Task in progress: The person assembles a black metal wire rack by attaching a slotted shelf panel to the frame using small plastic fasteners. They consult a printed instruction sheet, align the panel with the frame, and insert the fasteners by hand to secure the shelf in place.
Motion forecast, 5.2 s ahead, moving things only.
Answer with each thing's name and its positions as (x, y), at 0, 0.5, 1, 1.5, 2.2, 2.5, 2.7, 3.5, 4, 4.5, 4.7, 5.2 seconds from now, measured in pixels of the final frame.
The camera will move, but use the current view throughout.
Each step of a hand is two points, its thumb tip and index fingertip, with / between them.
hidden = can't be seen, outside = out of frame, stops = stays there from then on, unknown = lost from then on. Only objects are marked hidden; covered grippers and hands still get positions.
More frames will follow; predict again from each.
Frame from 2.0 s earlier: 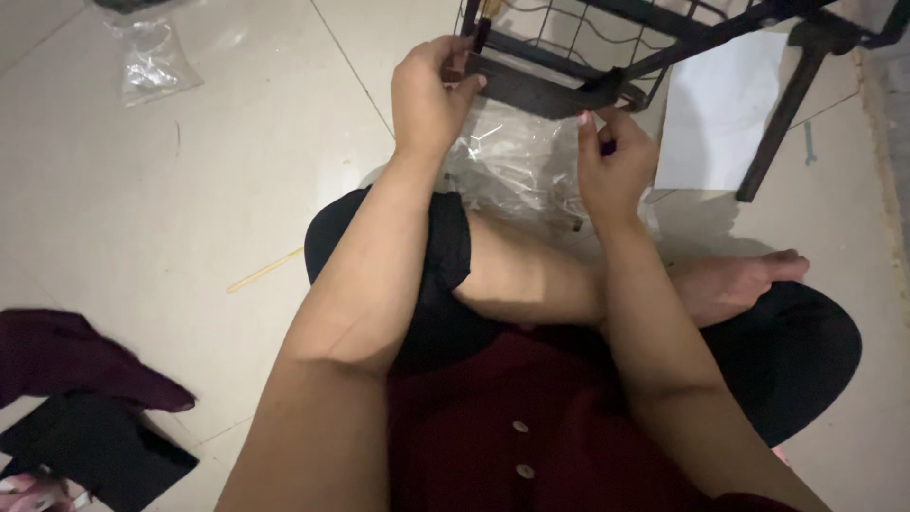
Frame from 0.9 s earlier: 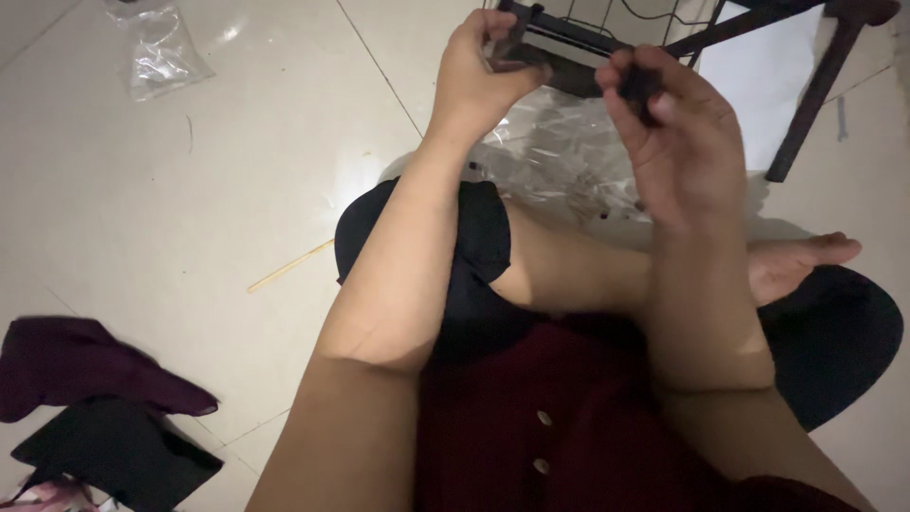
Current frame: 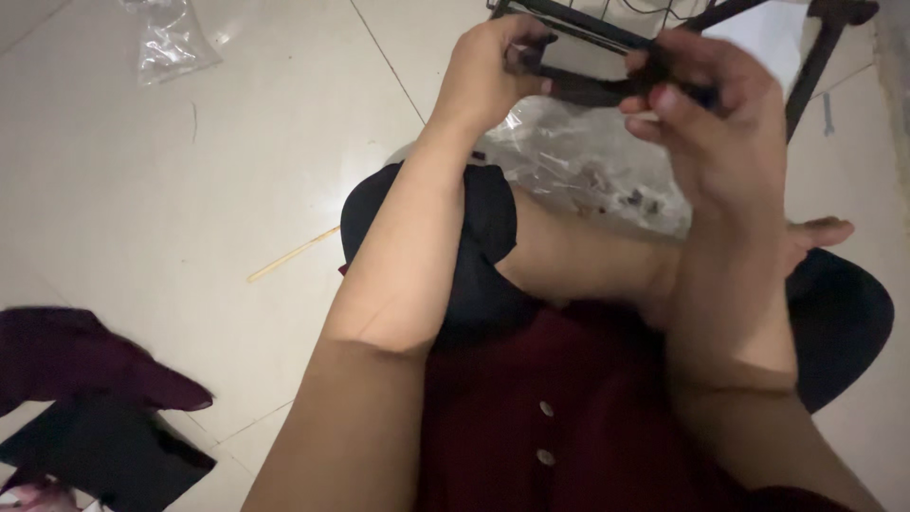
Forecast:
black slotted shelf panel: (583, 82) (575, 67) (568, 56) (572, 60) (567, 60) (567, 59) (561, 58) (559, 61) (565, 62) (567, 63) (561, 62) (569, 73)
small black plastic clip: (647, 71) (555, 12) outside outside (552, 0) outside outside (519, 13) outside outside (597, 24) (700, 95)
small black plastic clip: (700, 97) (654, 49) (617, 10) (638, 17) hidden hidden hidden hidden hidden outside (657, 46) hidden
left hand: (548, 88)/(546, 33) (539, 64)/(546, 4) (537, 56)/outside (541, 61)/outside (540, 59)/outside (534, 53)/outside (533, 53)/outside (526, 66)/(504, 10) (530, 65)/(506, 11) (532, 67)/(510, 12) (529, 69)/(499, 15) (525, 94)/(511, 14)
right hand: (658, 95)/(667, 36) (567, 18)/outside (568, 19)/outside (585, 34)/outside (567, 25)/(577, 3) (574, 6)/outside (563, 7)/outside (548, 16)/outside (548, 25)/outside (564, 14)/outside (606, 43)/(613, 8) (704, 99)/(707, 73)

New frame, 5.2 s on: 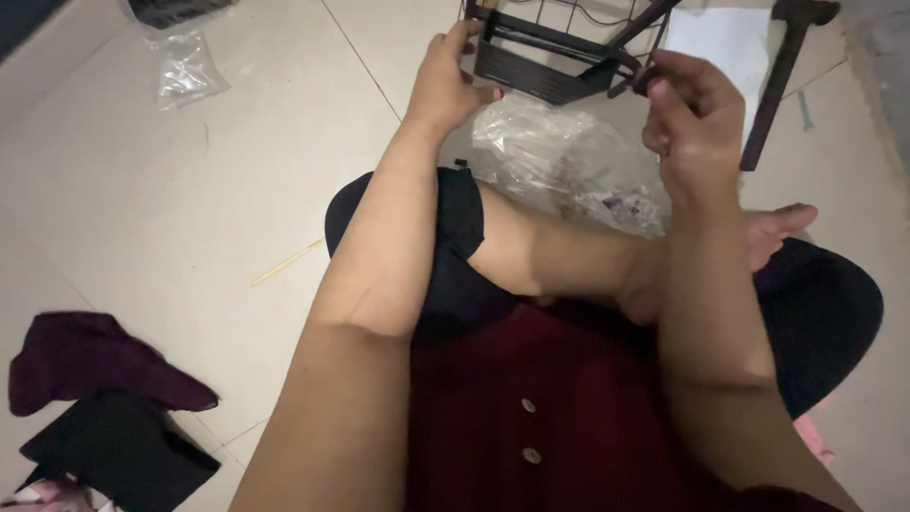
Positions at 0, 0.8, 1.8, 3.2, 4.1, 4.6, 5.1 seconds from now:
black slotted shelf panel: (537, 74) (564, 95) (580, 32) (558, 101) (577, 102) (639, 113) (637, 110)
printed instruction sheet: (722, 46) (722, 46) (722, 46) (722, 46) (722, 46) (770, 91) outside
small black plastic clip: (644, 78) (667, 82) (558, 14) (556, 47) stops
left hand: (499, 97)/(478, 24) (491, 86)/(512, 38) (514, 45)/outside (504, 114)/(518, 69) (520, 120)/(529, 79) (588, 90)/(607, 54) (623, 82)/(593, 52)
right hand: (657, 84)/(658, 60) (680, 91)/(677, 61) (571, 15)/outside (629, 91)/(629, 82) (674, 85)/(670, 83) (855, 49)/(847, 66) outside

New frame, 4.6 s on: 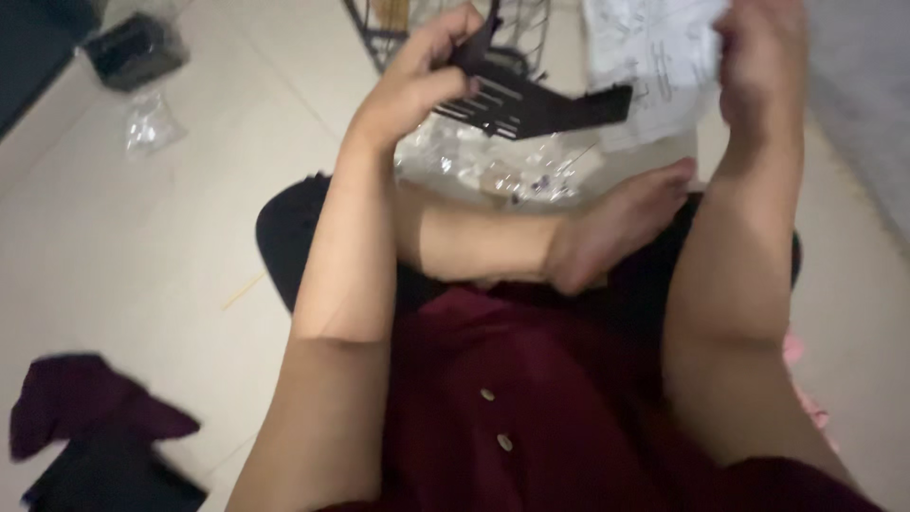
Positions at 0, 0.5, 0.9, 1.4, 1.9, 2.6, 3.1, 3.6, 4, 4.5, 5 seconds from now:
black slotted shelf panel: (523, 100) (507, 98) (477, 173) (475, 66) (564, 44) (454, 68) (454, 88) (453, 111) (452, 131) (443, 123) (438, 121)
printed instruction sheet: (654, 64) (816, 72) (619, 52) (627, 52) (655, 107) (607, 10) (604, 43) (616, 67) (623, 78) (634, 76) (641, 82)
left hand: (471, 83)/(482, 47) (484, 73)/(457, 47) (477, 41)/outside (506, 92)/(521, 20) (536, 125)/(533, 69) (498, 73)/outside (507, 118)/(508, 20) (507, 160)/(532, 50) (490, 156)/(538, 49) (485, 149)/(531, 47) (480, 154)/(525, 46)
right hand: (732, 14)/(730, 32) (884, 105)/outside (728, 83)/(755, 67) (734, 119)/(749, 79) (701, 111)/(765, 50) (650, 82)/(687, 43) (697, 84)/(687, 62) (711, 121)/(713, 58) (737, 136)/(740, 65) (734, 146)/(762, 62) (743, 166)/(765, 83)

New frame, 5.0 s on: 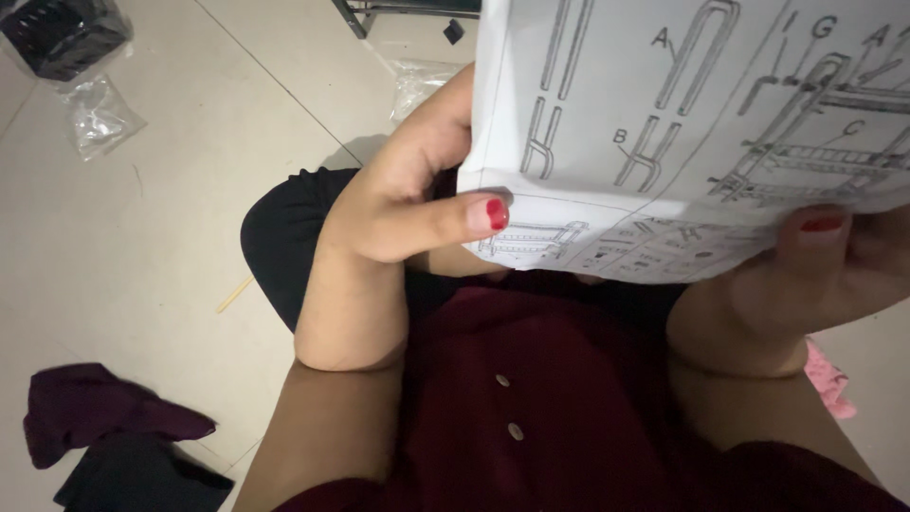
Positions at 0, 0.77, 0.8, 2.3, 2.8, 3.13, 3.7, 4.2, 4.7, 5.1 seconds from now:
black slotted shelf panel: (444, 182) (447, 179) (446, 179) (449, 243) (465, 234) (467, 168) (485, 145) (491, 161) (490, 131) (517, 106)
printed instruction sheet: (682, 135) (688, 141) (688, 141) (653, 167) (673, 151) (622, 76) (629, 75) (653, 88) (646, 51) (621, 23)
left hand: (495, 215)/(536, 87) (490, 206)/(533, 81) (490, 206)/(533, 81) (517, 123)/(550, 72) (539, 156)/(570, 61) (532, 67)/(549, 23) (536, 64)/(555, 18) (549, 79)/(574, 40) (501, 50)/(518, 23) (501, 53)/(519, 8)
right hand: (806, 218)/(828, 114) (813, 217)/(841, 125) (813, 215)/(837, 128) (797, 133)/(792, 96) (800, 132)/(784, 111) (760, 20)/(739, 15) outside/(743, 10) (807, 12)/(762, 48) (621, 117)/(625, 95) (676, 43)/(678, 35)

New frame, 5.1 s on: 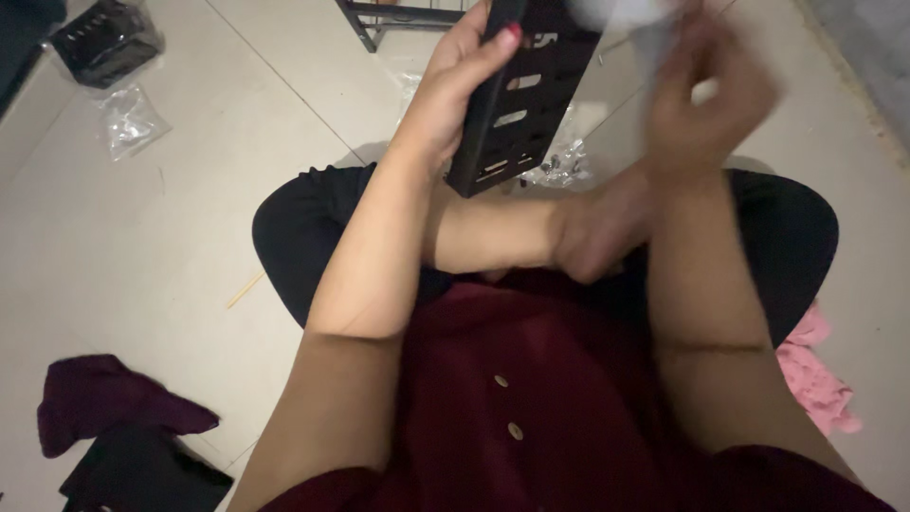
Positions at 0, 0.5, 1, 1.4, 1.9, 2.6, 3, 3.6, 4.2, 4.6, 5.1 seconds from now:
black slotted shelf panel: (523, 97) (518, 64) (497, 31) outside outside outside (432, 14) (428, 15) (436, 4) outside outside
printed instruction sheet: (626, 17) outside stops
left hand: (509, 43)/(528, 2) (499, 71)/outside (439, 28)/outside (422, 24)/outside outside outside outside outside outside outside outside
right hand: (680, 37)/(681, 29) (649, 15)/outside (547, 46)/outside outside outside (521, 7)/outside (431, 102)/(472, 65) (427, 106)/(458, 104) (471, 67)/(506, 34) (526, 19)/outside outside

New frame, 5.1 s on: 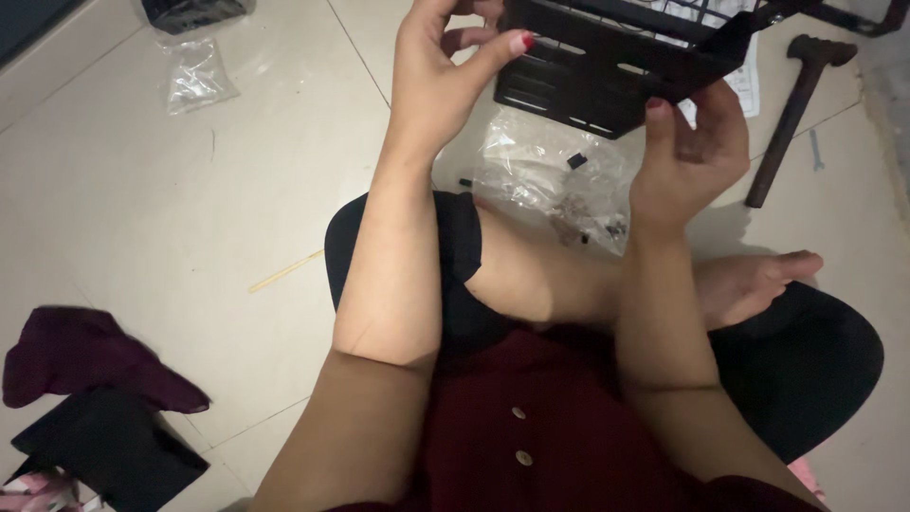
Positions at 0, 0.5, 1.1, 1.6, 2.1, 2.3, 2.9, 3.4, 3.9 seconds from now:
black slotted shelf panel: (604, 68) (594, 69) (589, 75) (586, 74) (581, 75) (582, 69) (583, 76) (579, 76) (589, 75)
left hand: (522, 42)/(500, 4) (543, 63)/outside (544, 77)/(516, 7) (543, 84)/(521, 15) (537, 85)/(514, 7) (538, 86)/outside (539, 90)/outside (534, 92)/outside (537, 90)/outside
right hand: (655, 98)/(695, 67) (652, 90)/(692, 64) (647, 101)/(691, 72) (639, 97)/(670, 81) (607, 101)/(666, 73) (608, 100)/(671, 69) (609, 105)/(672, 44) (624, 94)/(676, 38) (629, 100)/(679, 49)

